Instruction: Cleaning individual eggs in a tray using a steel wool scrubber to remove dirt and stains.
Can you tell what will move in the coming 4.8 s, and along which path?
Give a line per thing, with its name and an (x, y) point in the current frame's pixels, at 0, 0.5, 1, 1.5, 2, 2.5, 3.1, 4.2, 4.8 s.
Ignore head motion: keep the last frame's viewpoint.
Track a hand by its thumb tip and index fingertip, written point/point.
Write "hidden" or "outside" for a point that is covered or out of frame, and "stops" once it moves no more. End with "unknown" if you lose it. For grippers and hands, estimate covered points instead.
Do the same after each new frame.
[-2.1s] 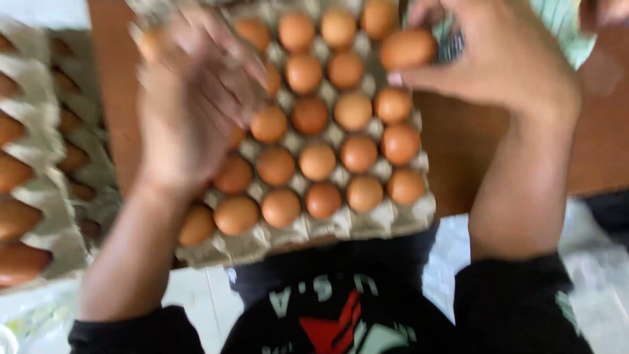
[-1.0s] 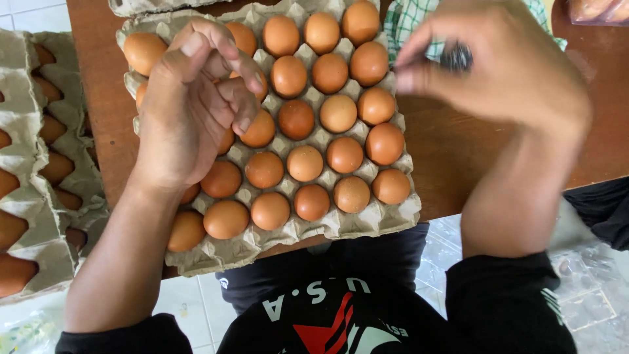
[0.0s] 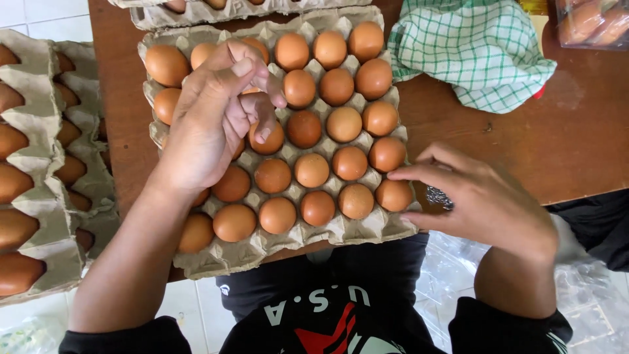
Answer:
light brown egg: (394, 194) (377, 167) (257, 88) (261, 101) (224, 103) (196, 124) (251, 95) (265, 91) (260, 109)
steel wool scrubber: (438, 196) (421, 152) (320, 75) (277, 78) (273, 121) (292, 97) (275, 107) (263, 119) (277, 90)
left hand: (248, 64)/(255, 81) (298, 123)/(315, 115) (235, 51)/(280, 61) (247, 60)/(270, 88) (182, 49)/(254, 120) (151, 71)/(273, 135) (205, 50)/(295, 78) (257, 79)/(283, 78) (238, 56)/(274, 102)
right hand: (405, 222)/(392, 177) (381, 191)/(367, 142) (328, 99)/(338, 44) (271, 124)/(266, 78) (270, 136)/(264, 124) (296, 102)/(302, 83) (279, 105)/(277, 104) (270, 126)/(262, 122) (292, 95)/(281, 96)

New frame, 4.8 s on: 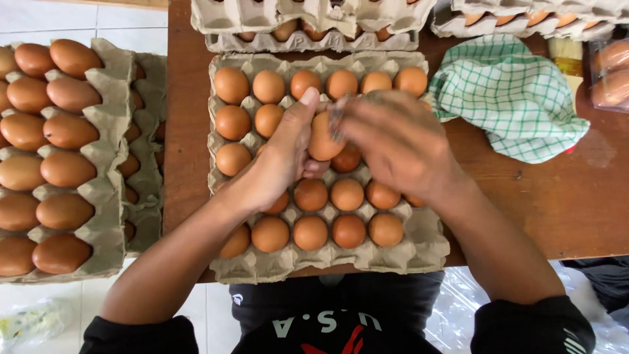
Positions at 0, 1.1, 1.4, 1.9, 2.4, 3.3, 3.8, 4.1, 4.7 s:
light brown egg: (326, 136) (342, 138) (337, 137) (335, 134) (336, 142) (339, 135) (336, 130) stops
steel wool scrubber: (339, 120) (361, 113) (356, 125) (348, 133) (348, 133) (358, 123) (360, 124) (368, 120) (361, 133)
left hand: (316, 90)/(337, 131) (346, 158)/(336, 118) (349, 158)/(337, 121) (339, 161)/(333, 124) (343, 164)/(337, 129) (357, 161)/(357, 123) (356, 162)/(352, 110) (354, 165)/(350, 114) (350, 162)/(357, 130)
right hand: (351, 126)/(342, 126) (362, 116)/(354, 119) (340, 134)/(344, 139) (353, 132)/(342, 137) (352, 137)/(345, 134) (358, 132)/(356, 134) (374, 135)/(359, 137) (374, 123)/(364, 126) (366, 145)/(356, 147)

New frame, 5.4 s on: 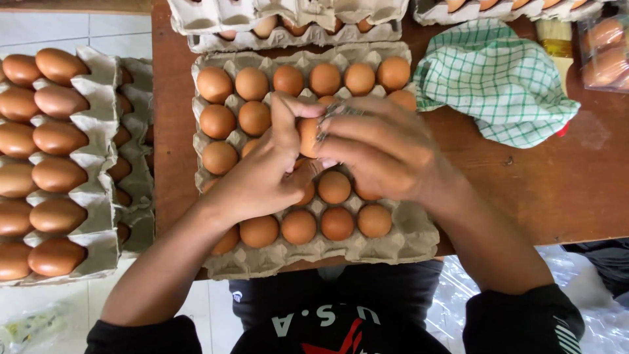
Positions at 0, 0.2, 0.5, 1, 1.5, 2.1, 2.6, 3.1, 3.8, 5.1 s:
light brown egg: (313, 136) (312, 135) (310, 128) (311, 129) (315, 130) (297, 109) (291, 105) (290, 90) (265, 86) (306, 132)
steel wool scrubber: (333, 121) (331, 126) (322, 121) (328, 121) (351, 102) (359, 110) (366, 106) (350, 123) (339, 121) (324, 122)
left hand: (329, 159)/(318, 111) (321, 158)/(309, 115) (311, 157)/(306, 117) (320, 152)/(309, 107) (332, 156)/(317, 106) (318, 136)/(304, 91) (285, 93)/(290, 81) (291, 100)/(290, 61) (271, 81)/(282, 58) (301, 102)/(307, 119)
right hand: (332, 137)/(325, 134) (335, 139)/(320, 137) (313, 142)/(306, 140) (327, 133)/(321, 132) (345, 123)/(326, 115) (356, 101)/(320, 106) (346, 113)/(329, 104) (333, 123)/(308, 117) (332, 121)/(326, 111) (325, 124)/(319, 125)

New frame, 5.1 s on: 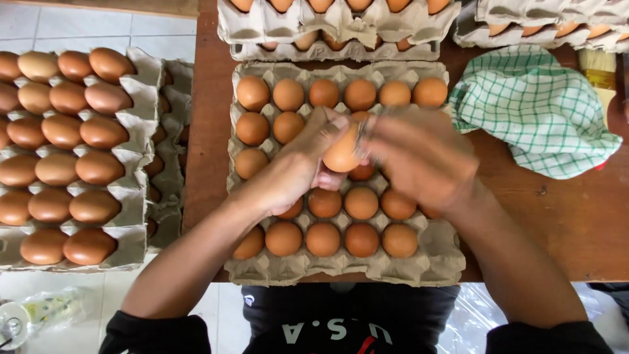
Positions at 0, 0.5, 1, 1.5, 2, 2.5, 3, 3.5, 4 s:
light brown egg: (343, 147) (345, 138) (341, 139) (347, 144) (343, 142) (341, 143) (335, 128) (337, 132) (336, 138)
steel wool scrubber: (366, 140) (348, 156) (366, 122) (373, 120) (371, 126) (370, 130) (397, 108) (353, 136) (352, 153)
left hand: (342, 117)/(345, 133) (339, 119)/(342, 130) (324, 113)/(359, 128) (358, 166)/(346, 126) (348, 165)/(340, 127) (359, 164)/(354, 125) (326, 104)/(350, 110) (339, 109)/(358, 117) (339, 118)/(366, 126)
right hand: (367, 142)/(361, 143) (346, 164)/(335, 165) (365, 138)/(358, 143) (370, 130)/(357, 136) (356, 141)/(352, 139) (374, 136)/(360, 143) (404, 119)/(387, 105) (349, 152)/(345, 147) (350, 158)/(346, 151)

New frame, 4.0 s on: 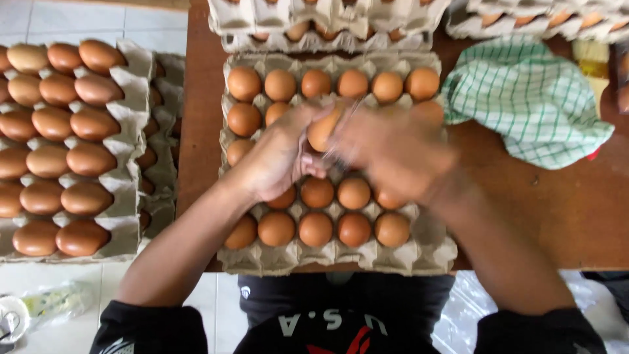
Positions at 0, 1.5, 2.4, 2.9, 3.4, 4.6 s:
light brown egg: (325, 129) (324, 129) (328, 132) (320, 111) (315, 108) (327, 121)
steel wool scrubber: (341, 143) (358, 119) (379, 127) (396, 103) (379, 112) (356, 119)
left hand: (328, 108)/(355, 116) (322, 102)/(332, 124) (327, 106)/(335, 135) (310, 80)/(341, 100) (302, 83)/(333, 75) (317, 96)/(346, 103)
right hand: (338, 148)/(334, 141) (356, 133)/(350, 137) (351, 131)/(339, 138) (392, 103)/(378, 99) (382, 116)/(374, 106) (344, 144)/(345, 141)

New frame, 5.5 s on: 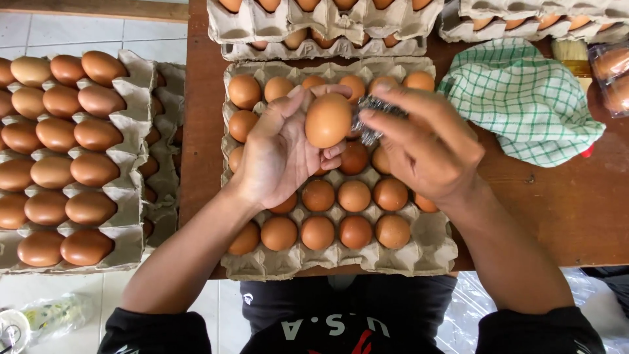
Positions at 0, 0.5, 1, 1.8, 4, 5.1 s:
light brown egg: (328, 120) (334, 132) (331, 126) (330, 130) (340, 137) (333, 144)
steel wool scrubber: (371, 119) (359, 125) (337, 138) (337, 144) (351, 145) (363, 147)
left hand: (300, 91)/(346, 93) (324, 106)/(353, 109) (321, 106)/(352, 109) (324, 110)/(350, 112) (334, 172)/(337, 119) (347, 166)/(343, 120)
right hand: (375, 113)/(370, 111) (353, 137)/(338, 144) (326, 145)/(326, 146) (330, 153)/(327, 154) (344, 159)/(340, 154) (347, 161)/(347, 158)

